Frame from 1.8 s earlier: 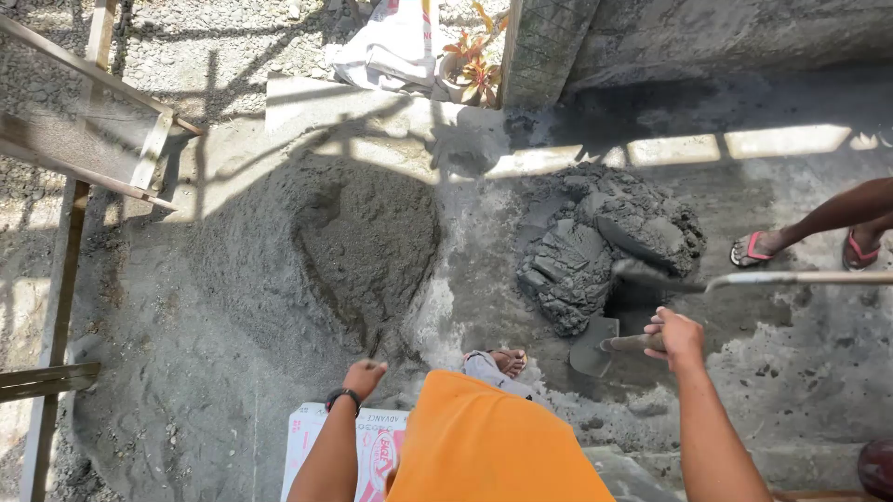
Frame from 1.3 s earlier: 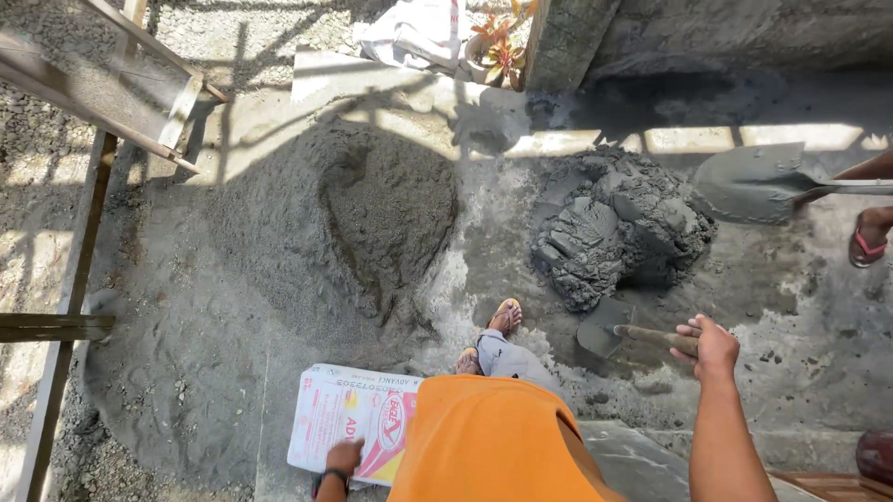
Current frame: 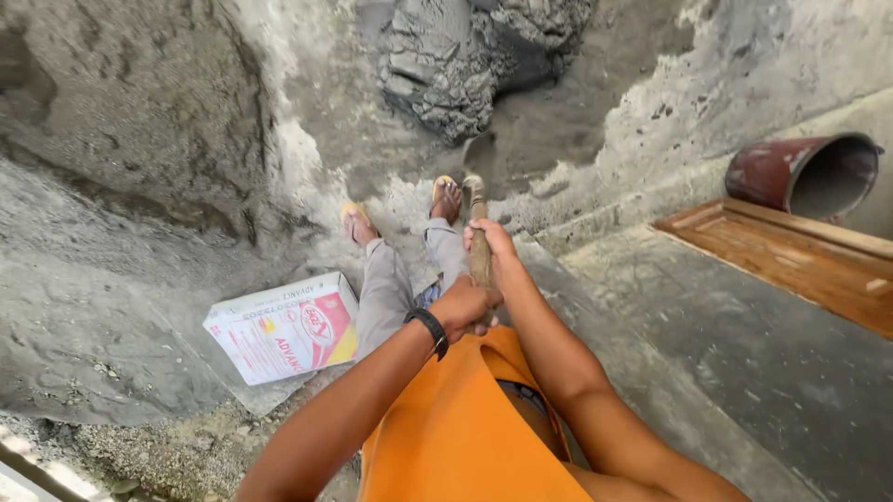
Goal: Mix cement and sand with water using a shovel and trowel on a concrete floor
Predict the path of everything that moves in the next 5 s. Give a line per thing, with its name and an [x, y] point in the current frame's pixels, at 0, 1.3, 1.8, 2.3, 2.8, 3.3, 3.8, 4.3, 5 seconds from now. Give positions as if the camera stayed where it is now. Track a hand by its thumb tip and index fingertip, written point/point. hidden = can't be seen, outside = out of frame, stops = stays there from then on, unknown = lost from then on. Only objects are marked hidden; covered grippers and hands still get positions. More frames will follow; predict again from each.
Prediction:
wooden-handled metal shovel: [479, 230] [440, 201] [488, 175] [463, 184] [443, 203] [344, 233] [477, 195] [490, 160] [417, 216]
left hand: [505, 296]/[489, 289] [358, 288]/[356, 281] [437, 236]/[441, 239] [398, 260]/[411, 261] [348, 306]/[351, 294] [259, 319]/[251, 318] [409, 273]/[406, 266] [428, 231]/[439, 231] [312, 320]/[312, 303]
right hand: [468, 222]/[469, 223] [440, 189]/[440, 193] [502, 158]/[501, 160] [466, 177]/[475, 180] [448, 188]/[450, 193] [343, 221]/[347, 224] [483, 181]/[480, 185] [499, 148]/[533, 135] [401, 217]/[404, 214]

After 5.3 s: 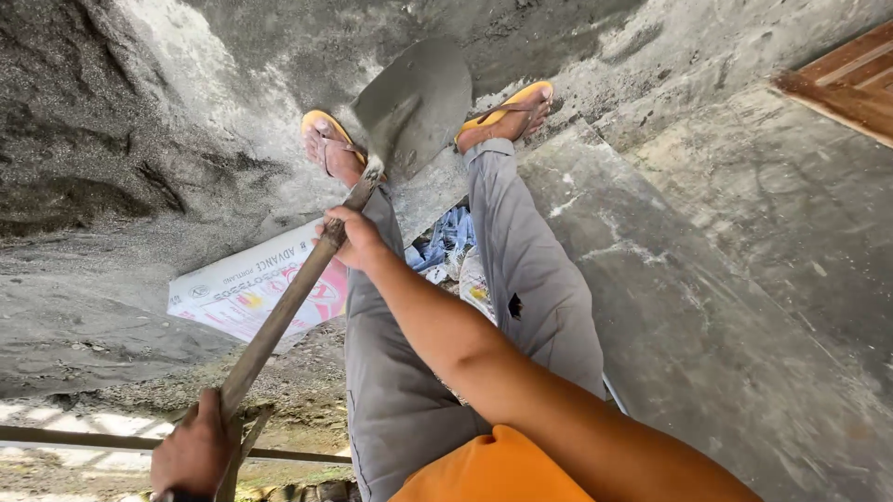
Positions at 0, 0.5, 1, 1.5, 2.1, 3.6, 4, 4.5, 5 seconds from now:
wooden-handled metal shovel: [342, 220] [539, 95] [673, 43] [556, 73] [368, 158] [519, 65] [487, 146] [273, 201] [367, 78]
left hand: [236, 414]/[215, 414] [459, 236]/[447, 235] [598, 246]/[618, 236] [477, 249]/[496, 241] [289, 390]/[274, 370] [407, 317]/[432, 317] [363, 408]/[375, 373] [211, 423]/[201, 426] [278, 283]/[274, 274]
right hand: [324, 210]/[328, 212] [544, 46]/[547, 53] outside [557, 2]/[561, 10] [337, 127]/[354, 133] [534, 11]/outside [479, 117]/[499, 107] [261, 179]/[259, 177] [365, 33]/[372, 28]

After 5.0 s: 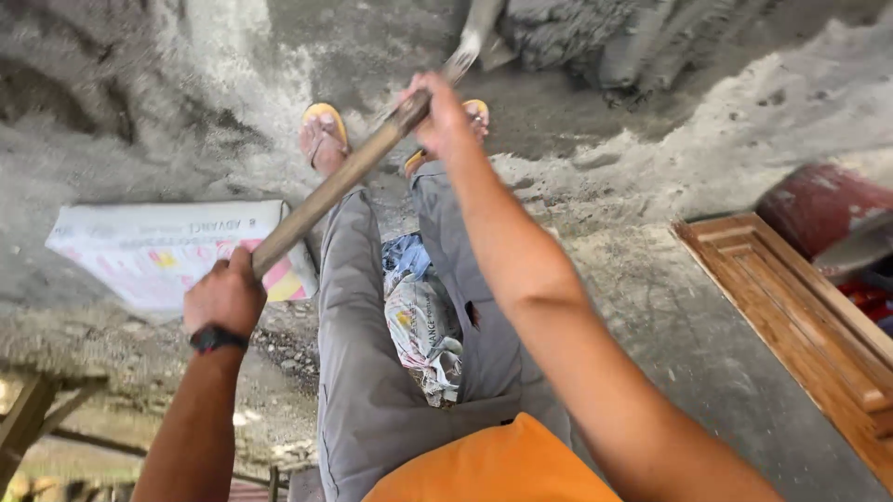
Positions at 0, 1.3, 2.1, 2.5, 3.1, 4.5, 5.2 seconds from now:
wooden-handled metal shovel: [402, 123] [527, 204] [380, 149] [454, 171] [616, 196] [365, 21] [541, 172]
left hand: [247, 272]/[244, 263] [434, 357]/[433, 361] [219, 297]/[216, 281] [295, 312]/[286, 300] [511, 344]/[498, 356] [154, 220]/[148, 206] [323, 343]/[335, 320]
right hand: [411, 85]/[417, 83] [546, 144]/[540, 155] [386, 115]/[389, 119] [457, 141]/[465, 149] [625, 121]/[632, 134] outside [546, 130]/[551, 138]

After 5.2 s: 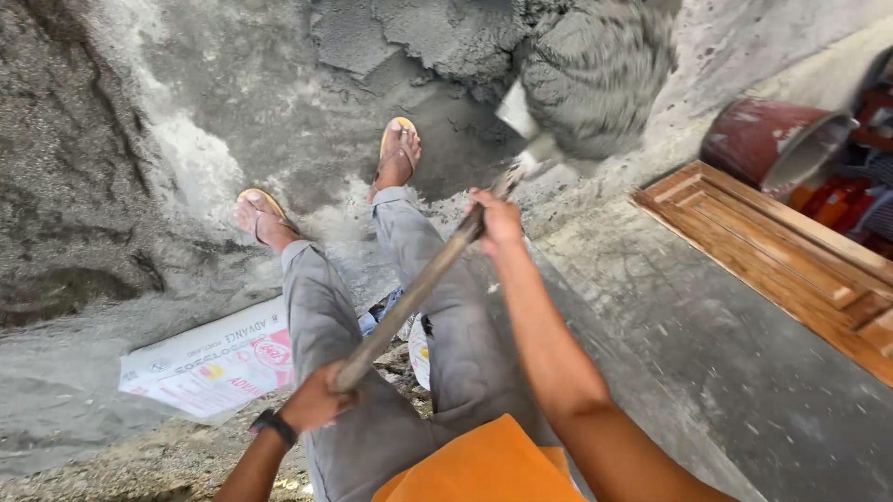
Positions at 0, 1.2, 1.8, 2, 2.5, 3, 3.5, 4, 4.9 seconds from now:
wooden-handled metal shovel: [473, 223] [365, 253] [292, 188] [329, 182] [419, 249] [509, 225] [480, 258] [260, 284] [417, 258]
left hand: [356, 397]/[360, 377] [220, 423]/[210, 412] [181, 357]/[176, 352] [238, 342]/[232, 335] [305, 399]/[309, 372] [438, 354]/[435, 370] [422, 419]/[423, 410] [158, 489]/[130, 484] [320, 399]/[310, 371]
right hand: [468, 191]/[474, 194] [360, 222]/[363, 228] [287, 155]/[284, 163] [325, 147]/[325, 147] [418, 218]/[422, 222] [510, 180]/[518, 184] [492, 213]/[489, 208] [242, 259]/[251, 264] [410, 234]/[415, 233]

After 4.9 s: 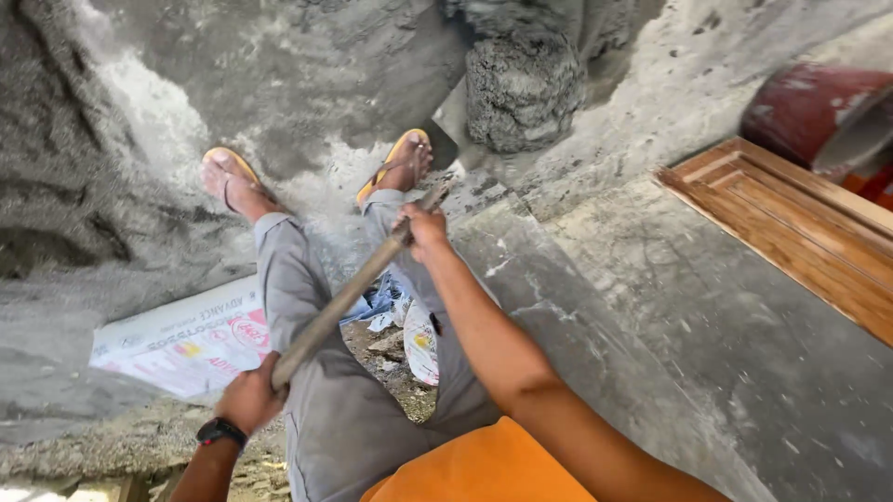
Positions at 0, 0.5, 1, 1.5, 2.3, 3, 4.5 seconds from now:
wooden-handled metal shovel: [406, 233] [514, 193] [456, 212] [203, 250] [351, 175] [520, 232] [243, 131]
left hand: [285, 390]/[278, 358] [421, 379]/[426, 369] [346, 428]/[333, 429] outside/[35, 501] [208, 368]/[193, 362] [288, 378]/[298, 360] [89, 345]/[73, 337]
right hand: [400, 205]/[407, 206] [528, 140]/[549, 126] [473, 155]/[494, 143] [171, 224]/[176, 224] [334, 141]/[338, 141] [518, 195]/[526, 211] [215, 83]/[234, 101]

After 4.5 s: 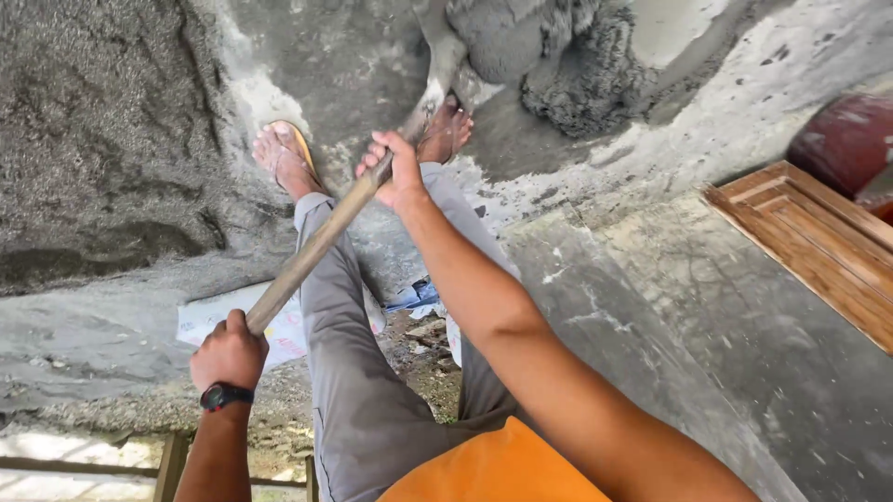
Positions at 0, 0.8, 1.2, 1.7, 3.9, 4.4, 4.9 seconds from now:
wooden-handled metal shovel: [384, 167] [543, 242] [439, 257] [268, 229] [579, 320] [587, 340] [647, 358]
left hand: [250, 337]/[239, 330] [399, 418]/[397, 389] [278, 456]/[262, 442] [162, 463]/[130, 447] unknown
right hand: [372, 131]/[384, 144] [545, 216]/[564, 210] [431, 232]/[427, 245] [251, 196]/[263, 202] [579, 310]/[565, 307] [578, 341]/[577, 335] [638, 363]/[628, 361]

